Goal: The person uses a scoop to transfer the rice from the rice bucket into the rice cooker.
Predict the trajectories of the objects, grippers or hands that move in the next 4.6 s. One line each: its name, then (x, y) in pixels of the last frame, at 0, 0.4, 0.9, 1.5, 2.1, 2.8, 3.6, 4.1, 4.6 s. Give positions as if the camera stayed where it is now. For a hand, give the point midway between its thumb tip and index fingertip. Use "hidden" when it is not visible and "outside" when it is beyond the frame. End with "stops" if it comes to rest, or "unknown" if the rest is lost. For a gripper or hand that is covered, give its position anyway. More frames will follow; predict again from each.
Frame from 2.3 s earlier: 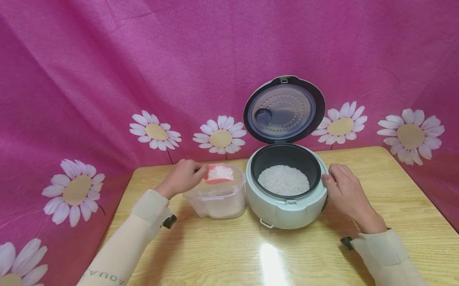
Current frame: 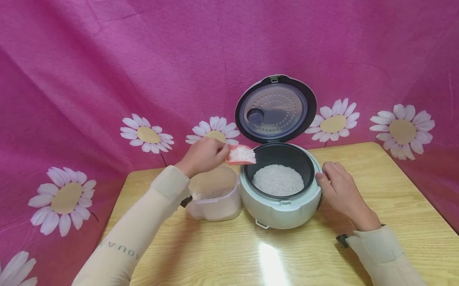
red plastic rice scoop: (240, 156) (242, 156) (244, 155) (247, 153) (254, 149) (259, 148) (256, 153) (246, 155) (232, 156)
left hand: (226, 153) (228, 152) (230, 152) (234, 149) (242, 144) (248, 143) (247, 147) (234, 149) (218, 155)

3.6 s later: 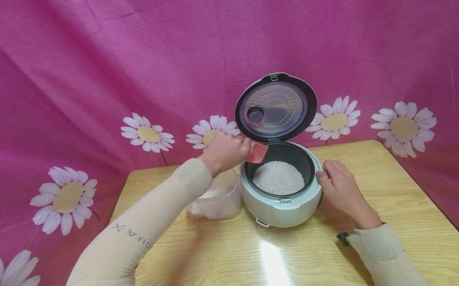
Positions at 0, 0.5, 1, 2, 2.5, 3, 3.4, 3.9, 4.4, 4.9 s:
red plastic rice scoop: (256, 152) (247, 154) (232, 155) (207, 163) (207, 176) (209, 182) (209, 185) (207, 188) (203, 191) (205, 194)
left hand: (247, 145) (234, 148) (219, 154) (193, 163) (196, 173) (201, 179) (201, 182) (201, 182) (202, 183) (204, 188)

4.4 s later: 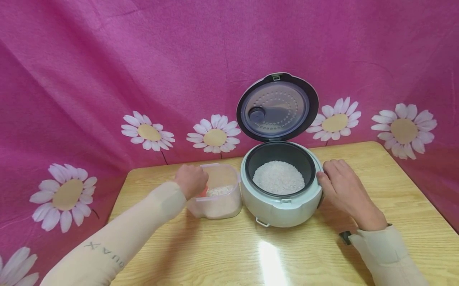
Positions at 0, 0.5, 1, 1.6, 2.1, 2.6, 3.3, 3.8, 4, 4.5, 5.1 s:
red plastic rice scoop: (204, 191) (205, 193) (210, 193) (216, 192) (222, 190) (225, 190) stops
left hand: (202, 182) (205, 187) (209, 191) (214, 188) (220, 187) (220, 190) (221, 191) (221, 190) stops

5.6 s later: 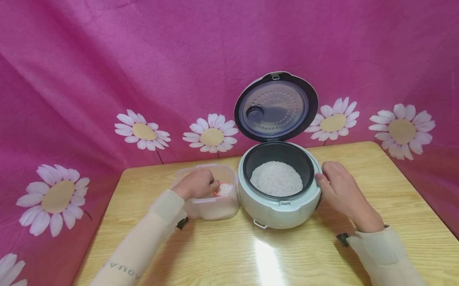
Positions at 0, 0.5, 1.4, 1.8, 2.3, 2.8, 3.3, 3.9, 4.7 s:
red plastic rice scoop: (223, 189) (222, 187) (219, 184) (217, 182) (212, 177) (209, 175) (212, 170) (226, 163) (249, 164)
left hand: (217, 186) (217, 185) (211, 181) (206, 179) (202, 177) (201, 173) (200, 170) (212, 162) (235, 162)

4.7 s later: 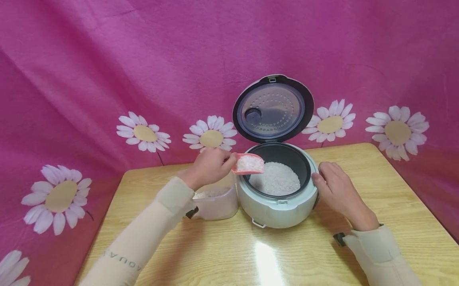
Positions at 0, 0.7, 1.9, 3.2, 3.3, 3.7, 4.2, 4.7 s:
red plastic rice scoop: (247, 164) (261, 170) (259, 168) (243, 164) (241, 163) (229, 163) (211, 168) (201, 180)
left hand: (233, 162) (249, 166) (249, 161) (230, 158) (227, 158) (216, 159) (198, 166) (190, 176)

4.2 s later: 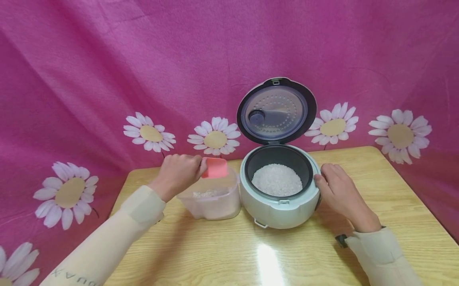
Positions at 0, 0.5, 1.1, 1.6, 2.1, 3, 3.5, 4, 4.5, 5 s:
red plastic rice scoop: (214, 168) (205, 179) (202, 188) (201, 193) hidden hidden hidden (218, 192) (223, 191) (225, 191)
left hand: (202, 165) (194, 176) (197, 184) (201, 183) (202, 183) (205, 191) (212, 193) (217, 190) stops

